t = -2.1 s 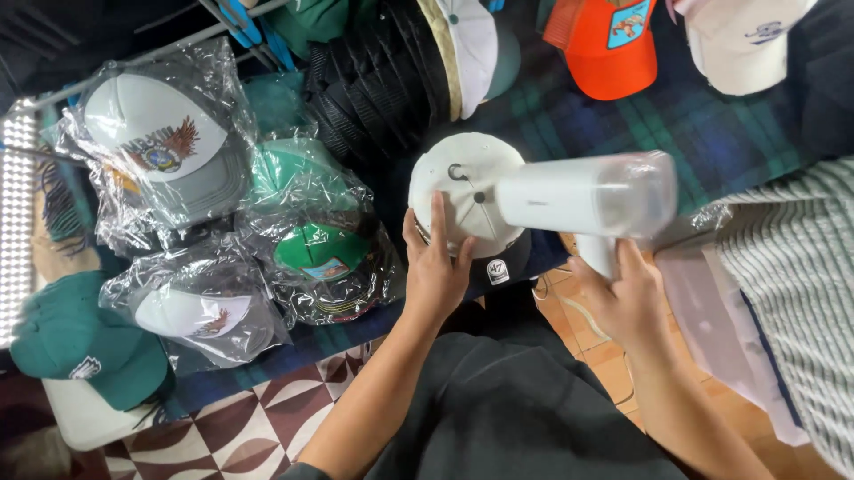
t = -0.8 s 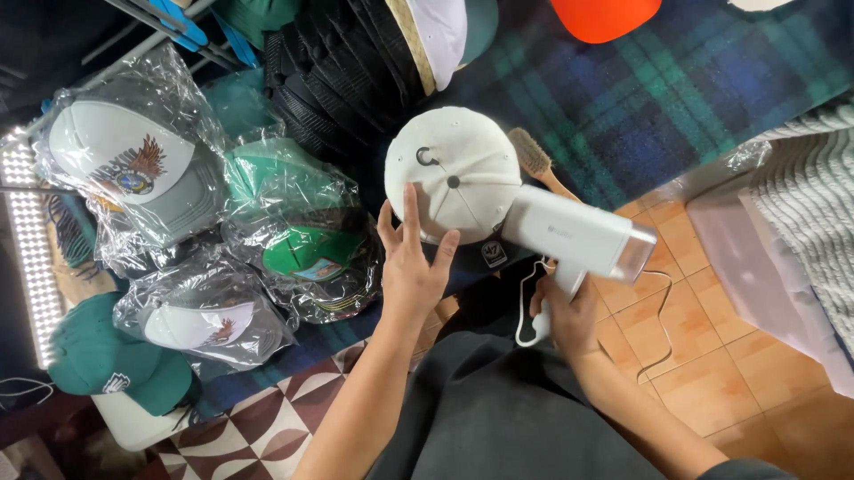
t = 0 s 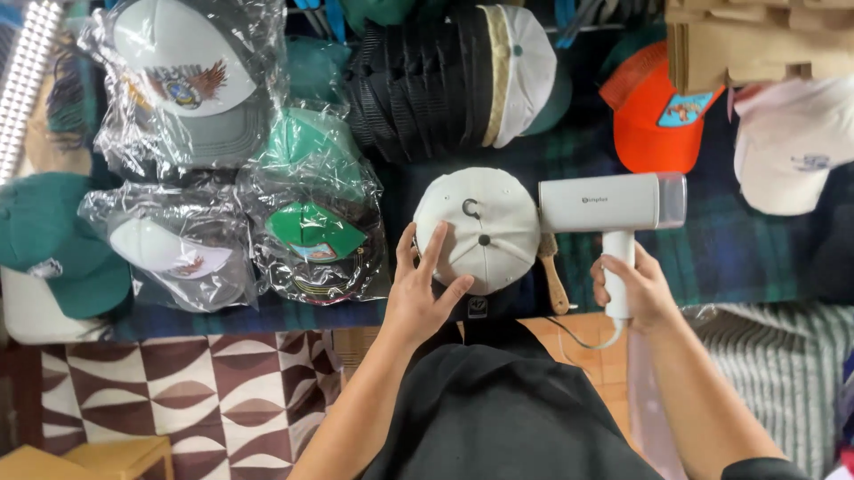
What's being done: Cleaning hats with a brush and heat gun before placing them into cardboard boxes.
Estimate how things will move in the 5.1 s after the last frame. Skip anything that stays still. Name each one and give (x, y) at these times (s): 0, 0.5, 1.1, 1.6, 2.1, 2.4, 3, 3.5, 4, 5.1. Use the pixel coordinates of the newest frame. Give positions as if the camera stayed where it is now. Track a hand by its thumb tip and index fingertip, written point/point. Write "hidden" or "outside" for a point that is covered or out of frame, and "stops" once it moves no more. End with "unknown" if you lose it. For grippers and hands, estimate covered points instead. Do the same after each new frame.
white handheld heat gun (steamer): (615, 212) (541, 127) (398, 183) (415, 175) (401, 135) (401, 139) (471, 128) (389, 159) (360, 245) (376, 289)
left hand: (471, 278)/(439, 222) (477, 269)/(445, 223) (457, 216)/(435, 212) (425, 249)/(413, 212) (390, 182)/(391, 169) (385, 185)/(390, 170) (439, 200)/(445, 166) (377, 216)/(382, 182) (374, 304)/(379, 282) (413, 343)/(391, 304)
right hand: (603, 261)/(604, 249) (575, 179)/(568, 160) (467, 305)/(447, 241) (475, 211)/(487, 205) (488, 205)/(492, 207) (490, 204)/(494, 209) (522, 197)/(527, 205) (511, 192)/(520, 204) (503, 190)/(512, 205) (504, 180)/(498, 170)

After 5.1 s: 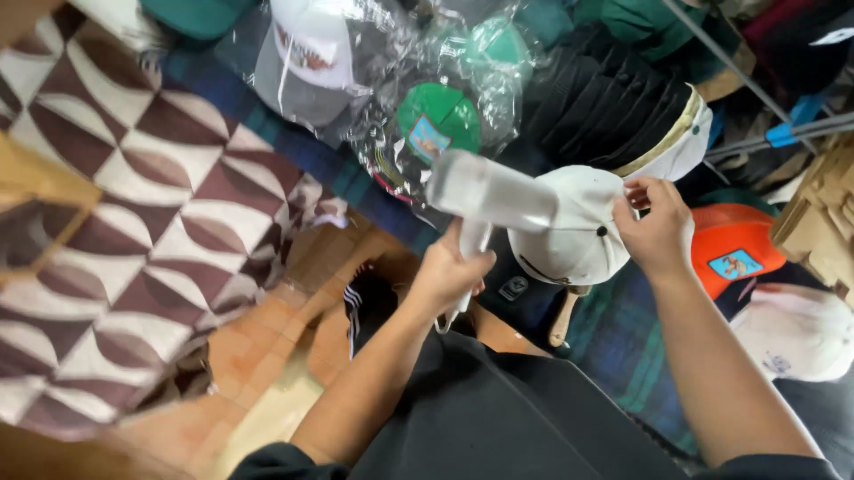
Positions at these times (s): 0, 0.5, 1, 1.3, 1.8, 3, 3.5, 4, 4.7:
white handheld heat gun (steamer): (488, 197) (539, 267) (487, 261) (491, 283) (488, 289) (501, 319) (584, 341) (650, 328) (669, 278)
left hand: (493, 259)/(475, 222) (560, 329)/(516, 284) (522, 316)/(494, 284) (521, 335)/(510, 317) (530, 330)/(505, 310) (526, 346)/(516, 344) (566, 371)/(559, 347) (624, 370)/(627, 335) (619, 252)/(637, 222)
right hand: (625, 202)/(630, 191) (593, 191)/(583, 181) (594, 191)/(585, 182) (595, 192)/(589, 183) (595, 193)/(588, 182) (595, 194)/(588, 184) (657, 212)/(648, 207) (623, 369)/(619, 350) (650, 292)/(647, 304)

